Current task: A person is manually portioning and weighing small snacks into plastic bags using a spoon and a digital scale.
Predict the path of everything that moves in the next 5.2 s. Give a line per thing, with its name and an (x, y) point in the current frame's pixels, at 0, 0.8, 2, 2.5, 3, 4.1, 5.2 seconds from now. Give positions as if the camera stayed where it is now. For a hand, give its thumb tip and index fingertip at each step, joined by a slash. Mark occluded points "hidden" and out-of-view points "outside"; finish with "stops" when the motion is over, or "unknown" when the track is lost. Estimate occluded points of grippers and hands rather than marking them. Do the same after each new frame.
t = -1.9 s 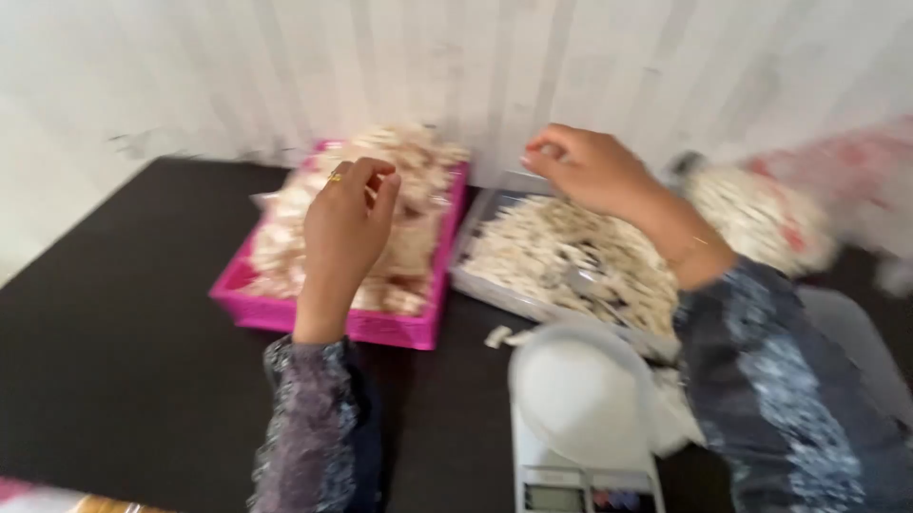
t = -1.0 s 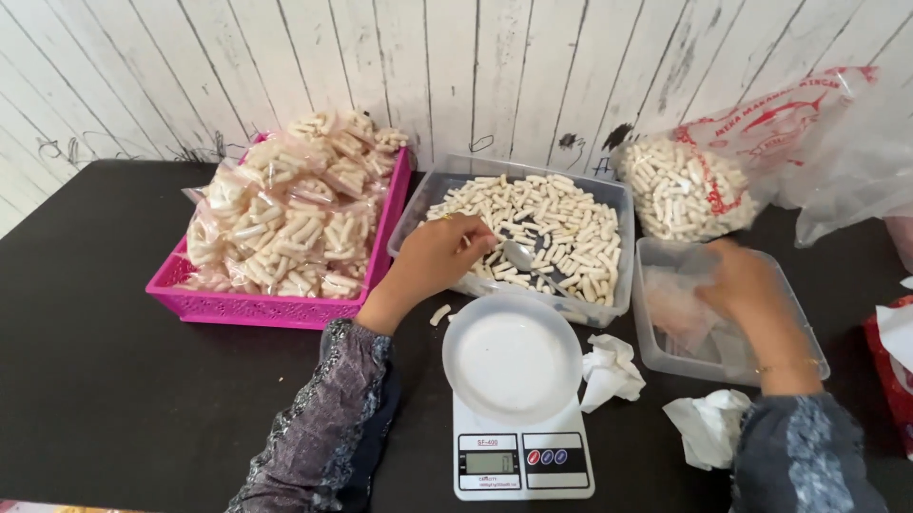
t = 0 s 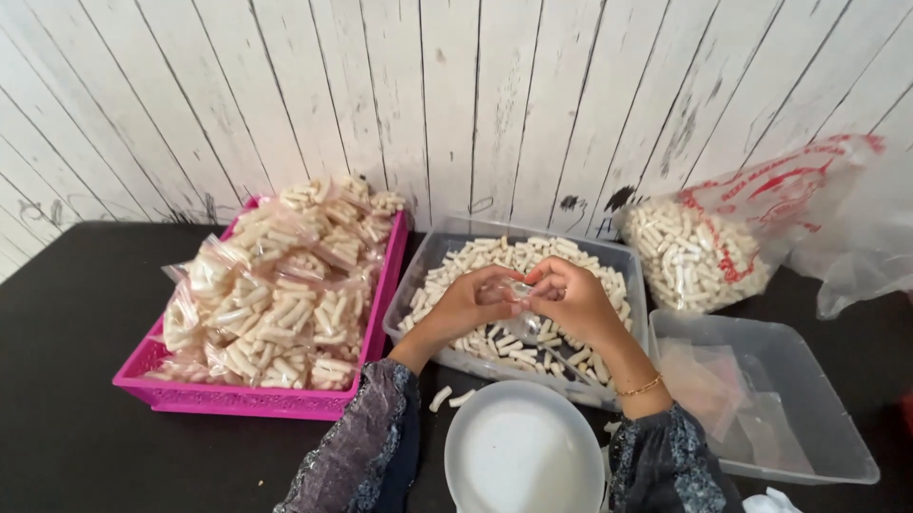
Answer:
metal spoon: (546, 349) (546, 349) (551, 317) (550, 300) (540, 314) (545, 313) (509, 251)
small clear zip bag: (515, 302) (486, 288) (478, 283) (480, 284) (468, 278) (465, 278) (495, 293)
left hand: (525, 316)/(528, 277) (493, 276)/(490, 275) (476, 262)/(479, 275) (487, 272)/(480, 270) (462, 252)/(480, 271) (459, 253)/(468, 279) (519, 306)/(496, 275)
right hand: (526, 306)/(527, 283) (576, 319)/(580, 326) (566, 325)/(550, 323) (582, 278)/(579, 278) (574, 293)/(562, 300) (587, 291)/(577, 298) (526, 216)/(520, 227)

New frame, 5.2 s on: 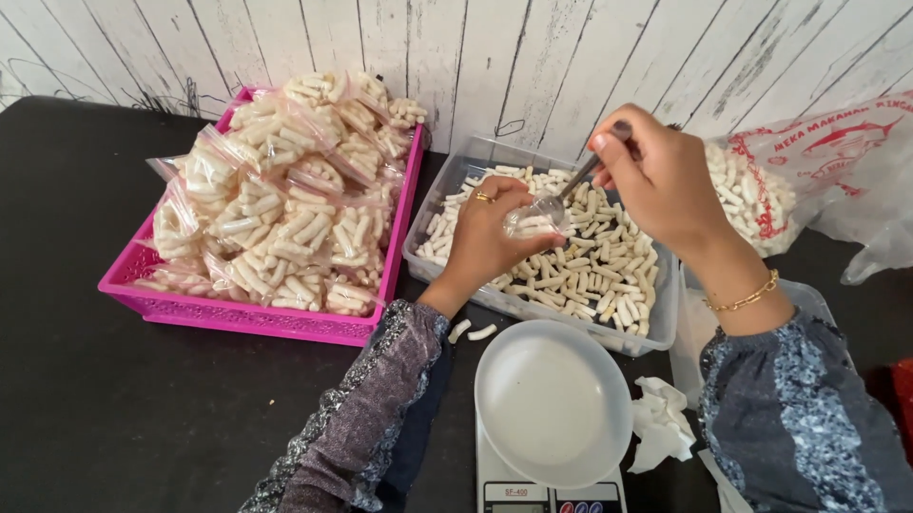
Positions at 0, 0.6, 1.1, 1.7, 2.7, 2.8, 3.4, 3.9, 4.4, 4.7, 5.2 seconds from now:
metal spoon: (579, 177) (637, 274) (564, 251) (637, 181) (651, 159) (644, 188) (566, 242) (621, 213) (614, 169) (597, 171) (591, 175)
small clear zip bag: (534, 225) (528, 211) (523, 208) (526, 209) (532, 210) (524, 210) (508, 202) (517, 208) (533, 210) stops
left hand: (560, 241)/(536, 205) (554, 226)/(533, 206) (551, 220)/(523, 194) (559, 225)/(534, 198) (556, 225)/(542, 206) (559, 220)/(532, 197) (537, 203)/(514, 187) (553, 218)/(520, 193) (559, 229)/(528, 202) stops
right hand: (603, 137)/(592, 150) (640, 228)/(648, 241) (593, 230)/(581, 236) (718, 153)/(708, 158) (725, 116)/(708, 128) (693, 144)/(683, 161) (593, 223)/(580, 229) (691, 193)/(677, 201) (675, 134)/(661, 146) (645, 141)/(633, 148) (644, 150)/(628, 158)

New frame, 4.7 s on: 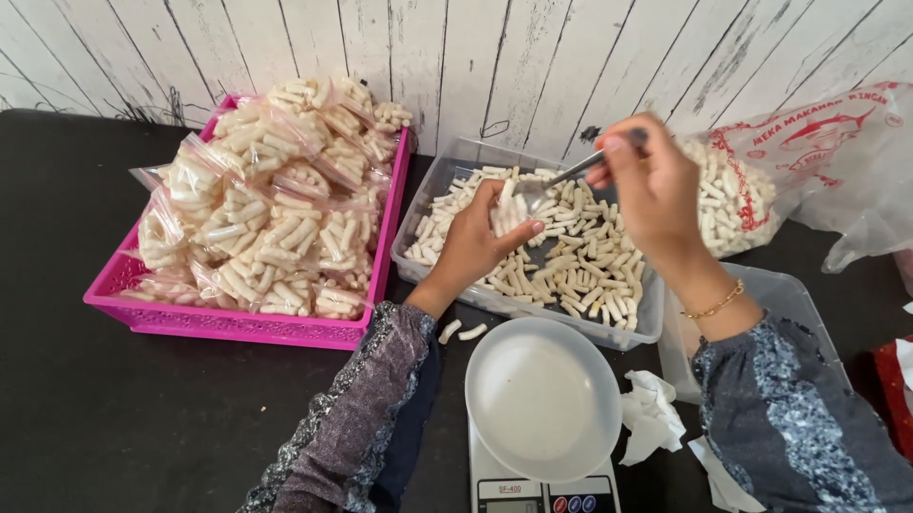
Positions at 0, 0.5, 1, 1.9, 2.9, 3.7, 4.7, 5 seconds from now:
metal spoon: (573, 171) (568, 175) (616, 166) (588, 219) (568, 172) (572, 175) (615, 275) (584, 308)
small clear zip bag: (512, 214) (512, 216) (507, 215) (496, 209) (508, 215) (504, 217) (508, 237) (538, 263)
left hand: (547, 229)/(515, 196) (543, 229)/(511, 196) (534, 223)/(513, 206) (526, 211)/(498, 194) (545, 232)/(512, 197) (547, 224)/(512, 189) (512, 203)/(519, 196) (545, 224)/(542, 221)
right hand: (618, 141)/(607, 148) (617, 150)/(602, 157) (677, 128)/(663, 139) (646, 198)/(634, 206) (625, 154)/(611, 157) (636, 170)/(616, 171) (670, 256)/(659, 247) (613, 309)/(616, 298)

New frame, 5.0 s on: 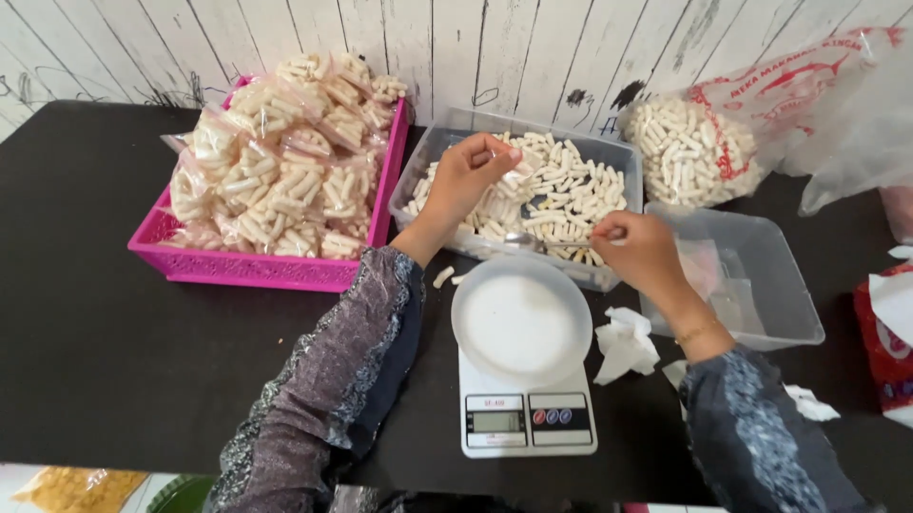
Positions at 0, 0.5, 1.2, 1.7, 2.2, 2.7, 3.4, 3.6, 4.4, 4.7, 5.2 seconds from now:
small clear zip bag: (506, 185) (516, 251) (506, 325) (505, 327) (504, 321) (524, 293) (523, 252) (531, 235) (513, 257) stops
left hand: (515, 156)/(513, 155) (539, 210)/(529, 206) (441, 213)/(449, 224) (444, 213)/(451, 211) (466, 223)/(469, 214) (518, 266)/(526, 254) (536, 202)/(544, 196) (547, 207)/(553, 200) (521, 224)/(525, 231) (522, 222)/(522, 223) (526, 224)/(522, 218)
right hand: (587, 241)/(590, 231) (566, 216)/(560, 205) (540, 289)/(538, 303) (553, 277)/(541, 280) (532, 285)/(530, 293) (540, 255)/(542, 255) (552, 215)/(545, 214) (559, 201)/(552, 205) (536, 225)/(543, 244) (543, 228)/(546, 244) (531, 243)/(540, 258)

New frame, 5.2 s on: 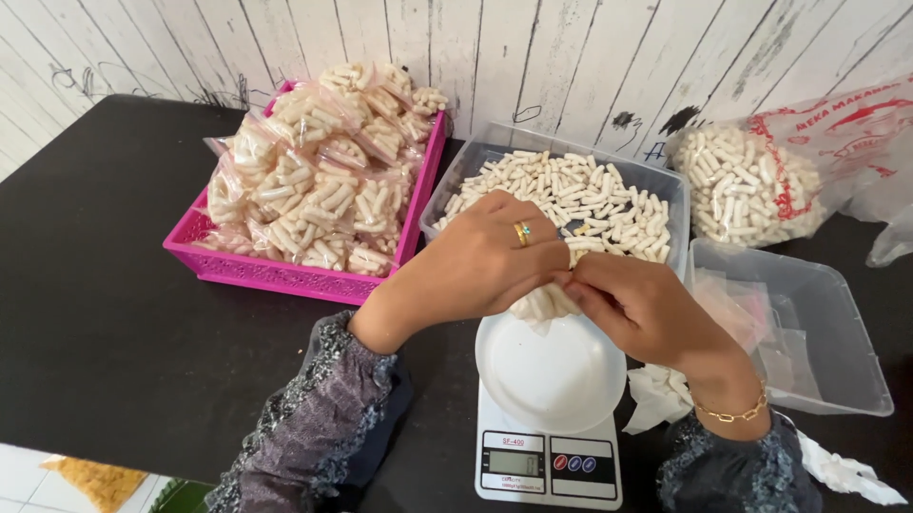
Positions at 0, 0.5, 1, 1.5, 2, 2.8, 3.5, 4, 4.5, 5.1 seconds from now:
small clear zip bag: (545, 296) (531, 318) (262, 187) (197, 205) (197, 220) stops
small clear zip bag: hidden hidden hidden hidden hidden hidden (706, 309) (740, 309) (612, 192) (588, 187)
left hand: (567, 270)/(563, 261) (559, 290)/(541, 285) (186, 123)/(168, 60) (171, 216)/(160, 196) (167, 217)/(168, 212) (230, 101)/(259, 77) (663, 221)/(656, 219) (641, 206)/(638, 206) (622, 194)/(640, 154) (597, 181)/(599, 153)
right hand: (570, 286)/(578, 303) (574, 303)/(574, 311) (263, 153)/(270, 162) (182, 179)/(197, 175) (183, 190)/(186, 167) (489, 134)/(495, 98) (698, 333)/(707, 292) (770, 286)/(751, 279) (637, 185)/(638, 181) (574, 205)/(600, 187)

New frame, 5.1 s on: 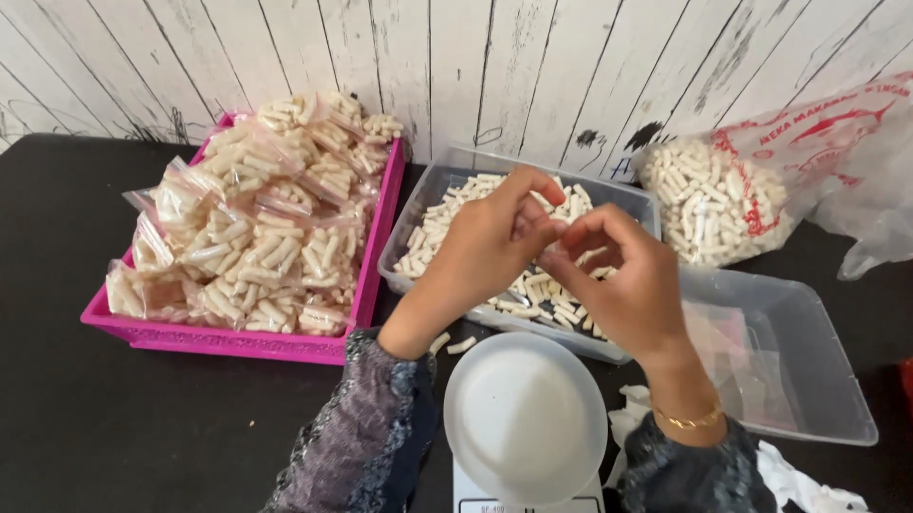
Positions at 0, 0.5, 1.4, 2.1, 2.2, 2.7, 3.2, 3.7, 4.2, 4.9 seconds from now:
metal spoon: hidden hidden hidden (524, 302) (532, 305) (549, 269) (516, 281) (582, 225) (560, 268) (576, 297)
small clear zip bag: (553, 238) (545, 263) (553, 238) (486, 222) (486, 221) (473, 212) (465, 204) (480, 226) (486, 221) (506, 243)
left hand: (562, 232)/(562, 202) (535, 253)/(541, 240) (584, 275)/(562, 211) (512, 238)/(485, 206) (509, 239)/(483, 208) (504, 223)/(477, 198) (496, 212)/(468, 187) (511, 237)/(485, 211) (504, 239)/(502, 198) (515, 227)/(518, 232)
right hand: (539, 258)/(566, 237) (545, 252)/(554, 248) (570, 244)/(551, 217) (543, 315)/(559, 316) (541, 317)/(558, 326) (558, 280)/(557, 279) (513, 293)/(512, 290) (595, 237)/(586, 247) (568, 280)/(564, 275) (590, 304)/(577, 298)

